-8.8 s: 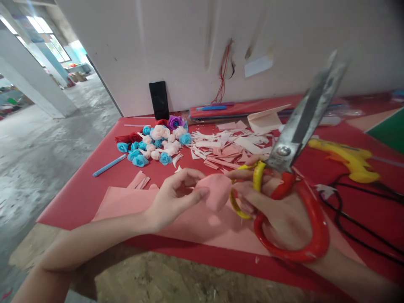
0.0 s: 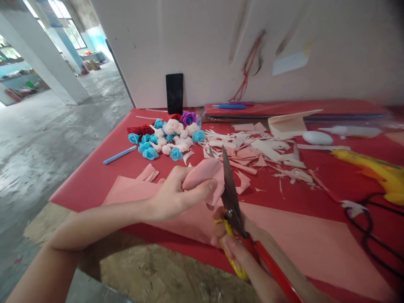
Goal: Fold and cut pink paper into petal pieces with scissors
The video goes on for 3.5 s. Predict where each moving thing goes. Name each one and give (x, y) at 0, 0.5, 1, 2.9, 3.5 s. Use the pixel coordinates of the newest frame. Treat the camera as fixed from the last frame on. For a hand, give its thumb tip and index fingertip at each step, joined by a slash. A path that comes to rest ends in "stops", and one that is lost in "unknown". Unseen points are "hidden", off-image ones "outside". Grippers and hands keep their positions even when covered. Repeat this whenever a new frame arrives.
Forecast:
scissors with red and yellow handles: hidden hidden (253, 204) (312, 208) (316, 185)
folded pink paper piece: (207, 175) (209, 177) (208, 173) (224, 216) (231, 214)
left hand: (221, 183)/(211, 207) (219, 184)/(213, 207) (219, 176)/(209, 196) (228, 213)/(240, 222) (241, 219)/(228, 243)

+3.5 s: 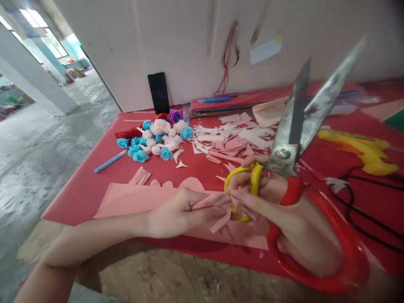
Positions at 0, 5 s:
folded pink paper piece: (217, 207) (192, 167)
left hand: (226, 210)/(217, 235) (203, 170)/(185, 186)

